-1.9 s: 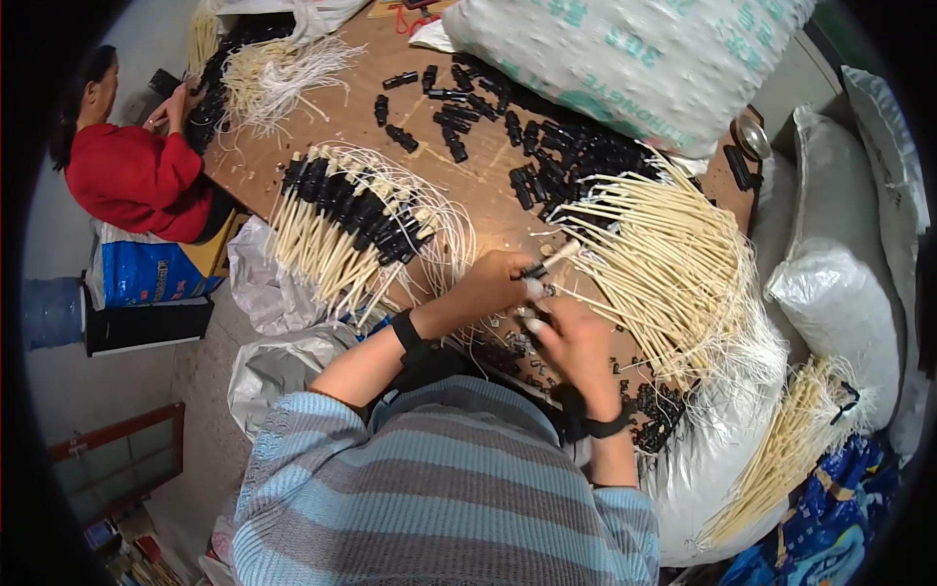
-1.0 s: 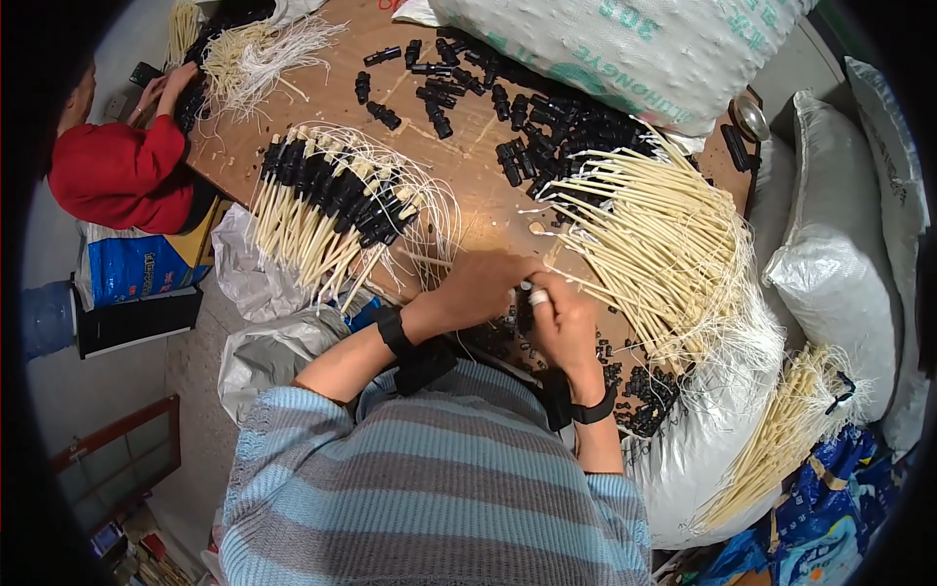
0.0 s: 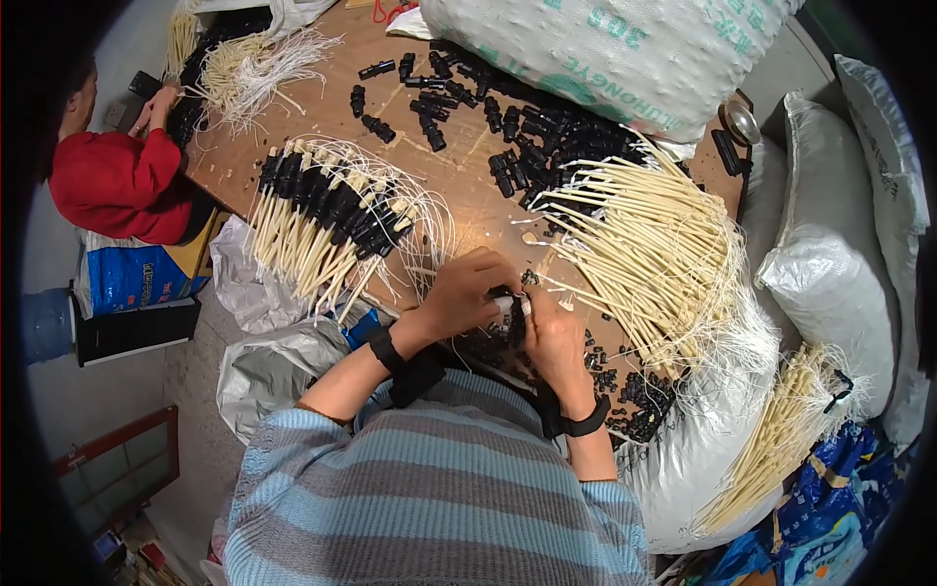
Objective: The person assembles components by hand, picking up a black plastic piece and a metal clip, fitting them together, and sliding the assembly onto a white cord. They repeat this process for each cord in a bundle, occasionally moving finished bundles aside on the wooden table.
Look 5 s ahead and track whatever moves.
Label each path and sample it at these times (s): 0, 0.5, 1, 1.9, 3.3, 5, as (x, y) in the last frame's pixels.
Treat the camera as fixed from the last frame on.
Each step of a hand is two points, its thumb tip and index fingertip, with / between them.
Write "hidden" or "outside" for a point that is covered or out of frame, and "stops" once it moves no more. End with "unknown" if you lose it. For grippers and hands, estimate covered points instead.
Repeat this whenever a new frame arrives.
cream cord with white string: hidden hidden hidden (472, 362) (493, 371) (412, 289)
black plastic sleeve: (512, 302) (513, 310) (504, 315) (517, 354) (518, 316) (506, 301)
left hand: (503, 299)/(515, 282) (499, 295)/(508, 294) (507, 305)/(511, 303) (471, 305)/(490, 288) (503, 304)/(518, 293) (492, 310)/(504, 286)
right hand: (526, 306)/(526, 291) (524, 306)/(523, 294) (521, 314)/(518, 309) (533, 354)/(531, 352) (536, 312)/(530, 311) (538, 319)/(524, 292)

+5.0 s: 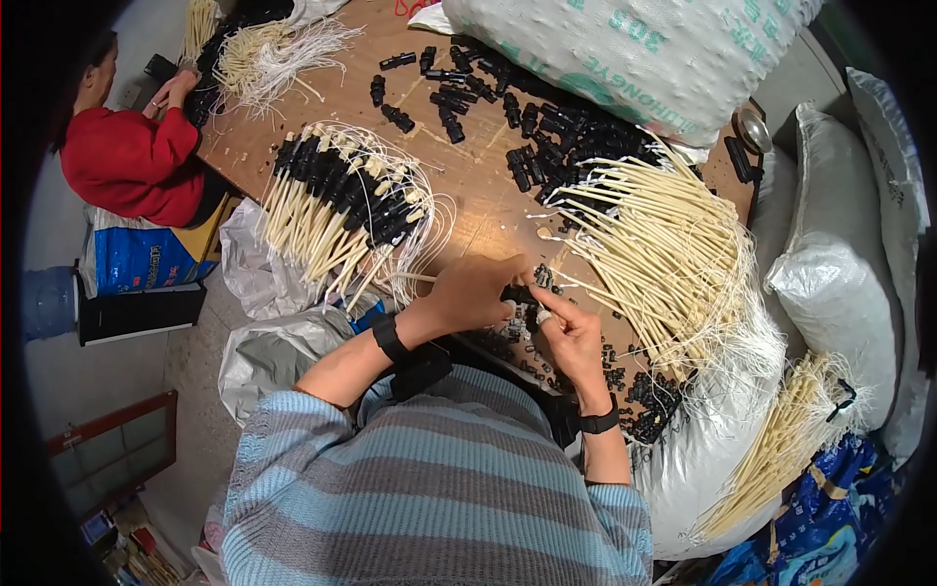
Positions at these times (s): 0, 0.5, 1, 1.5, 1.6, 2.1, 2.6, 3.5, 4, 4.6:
cream cord with white string: hidden hidden hidden hidden hidden (580, 290) (544, 257) (542, 288) (529, 248) (538, 262)
black plastic sleeve: hidden hidden hidden hidden hidden (504, 192) (490, 228) (499, 259) (500, 258) (507, 265)
left hand: (504, 302)/(517, 279) (503, 301)/(511, 279) (497, 294)/(514, 279) (370, 183)/(369, 154) (437, 196)/(445, 165) (494, 202)/(499, 187) (481, 242)/(505, 221) (495, 263)/(515, 262) (498, 274)/(494, 256) (508, 279)/(514, 263)
right hand: (550, 314)/(537, 286) (547, 318)/(530, 290) (519, 296)/(522, 287) (502, 295)/(509, 260) (528, 293)/(535, 269) (614, 298)/(616, 292) (573, 293)/(569, 274) (573, 318)/(579, 294) (543, 321)/(547, 289) (527, 304)/(532, 291)

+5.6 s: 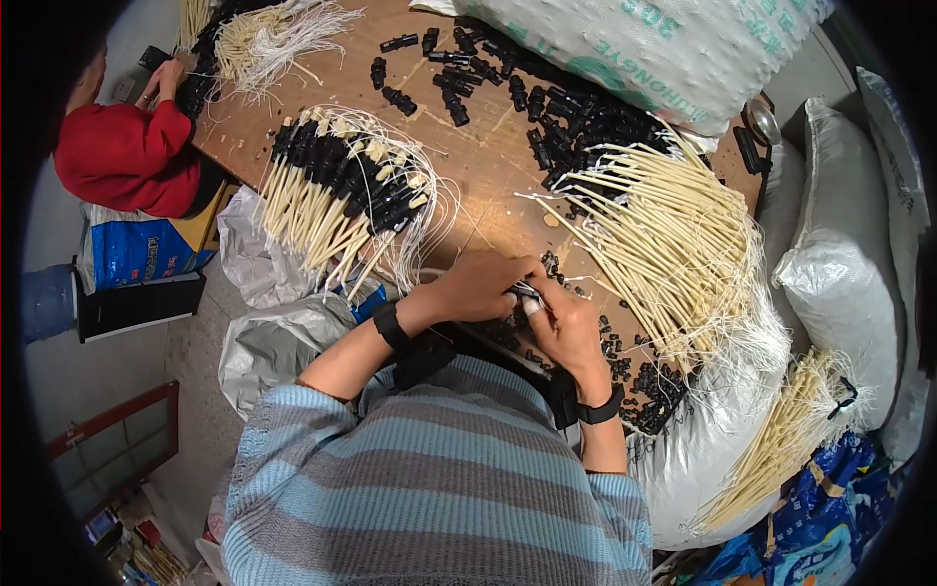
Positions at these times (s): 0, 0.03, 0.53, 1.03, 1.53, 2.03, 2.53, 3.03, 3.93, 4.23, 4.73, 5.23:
cream cord with white string: (436, 272) (438, 273) (467, 286) (493, 297) (515, 357) (480, 325) (438, 286) (561, 285) (412, 221) (443, 251) hidden hidden
black plastic sleeve: (520, 289) (518, 291) (523, 296) (528, 301) (539, 323) (525, 294) (541, 293) (524, 285) (441, 214) (476, 244) hidden hidden
left hand: (505, 295)/(536, 274) (507, 295)/(537, 272) (515, 290)/(527, 287) (495, 262)/(514, 255) (539, 301)/(558, 299) (521, 278)/(532, 268) (526, 298)/(551, 271) (519, 295)/(526, 287) (417, 223)/(437, 200) (451, 252)/(466, 233) (456, 189)/(471, 158) (502, 176)/(521, 166)
right hand: (533, 300)/(533, 283) (534, 298)/(535, 283) (535, 300)/(531, 289) (548, 300)/(542, 297) (545, 295)/(536, 281) (542, 288)/(543, 277) (561, 298)/(560, 285) (551, 308)/(540, 281) (487, 246)/(511, 200) (472, 253)/(485, 236) (448, 355)/(431, 319) (627, 294)/(627, 294)

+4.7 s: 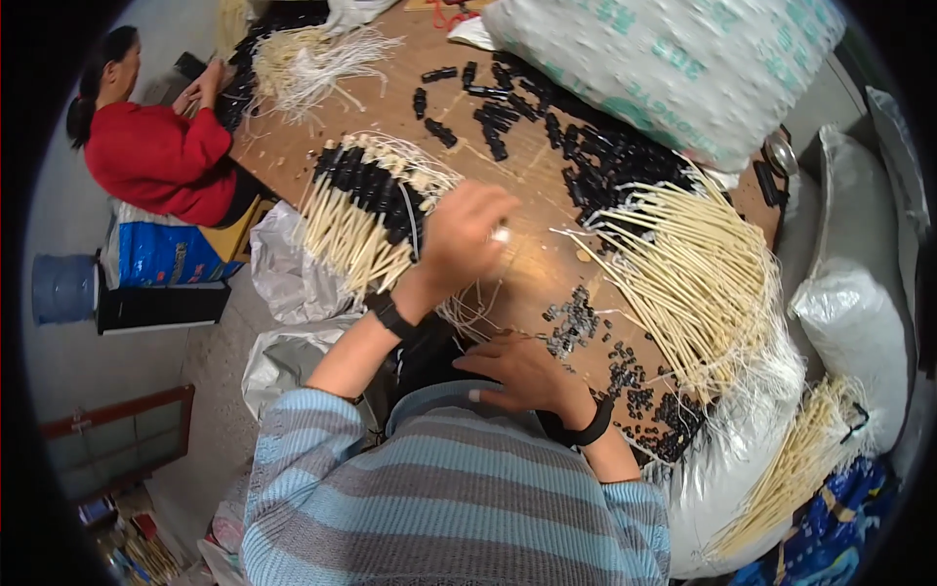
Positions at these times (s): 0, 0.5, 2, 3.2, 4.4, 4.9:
cream cord with white string: hidden (609, 279) (572, 272) (471, 282) (513, 325) (487, 298)
black plastic sleeve: hidden (549, 217) (543, 284) (545, 305) (560, 330) (572, 331)
left hand: (491, 224)/(506, 195) (532, 211)/(550, 201) (541, 303)/(551, 291) (546, 311)/(560, 297) (519, 262)/(538, 245) (570, 312)/(581, 307)
right hand: (479, 381)/(464, 347) (648, 325)/(649, 325) (553, 327)/(555, 313) (566, 320)/(568, 306) (581, 329)/(577, 329) (575, 308)/(569, 308)

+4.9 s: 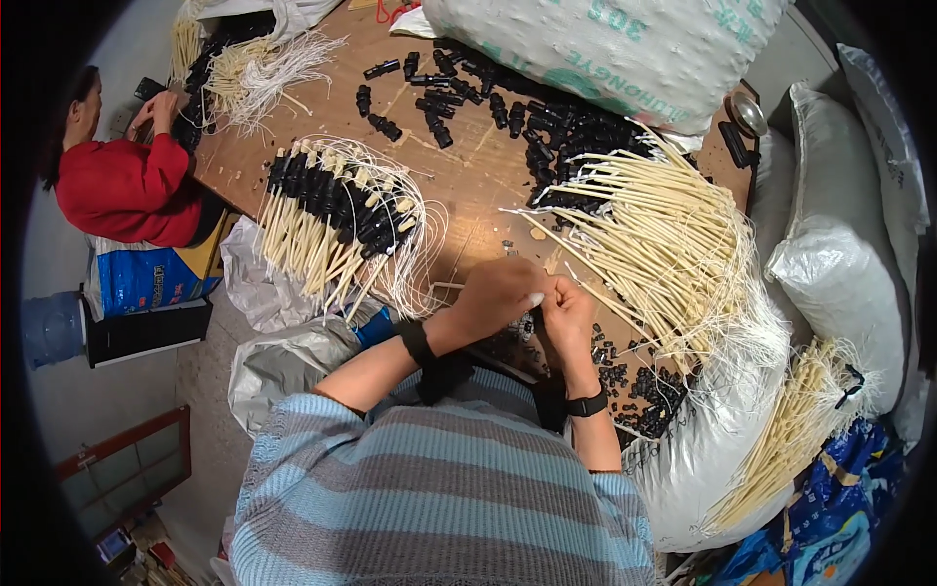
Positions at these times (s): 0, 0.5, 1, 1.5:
black plastic sleeve: (537, 312) (523, 299) (520, 293) (535, 296)
left hand: (533, 293)/(543, 287) (510, 281)/(527, 263) (509, 277)/(514, 270) (515, 290)/(526, 275)
right hand: (540, 288)/(535, 288) (537, 285)/(538, 279) (533, 295)/(536, 283) (560, 295)/(559, 285)

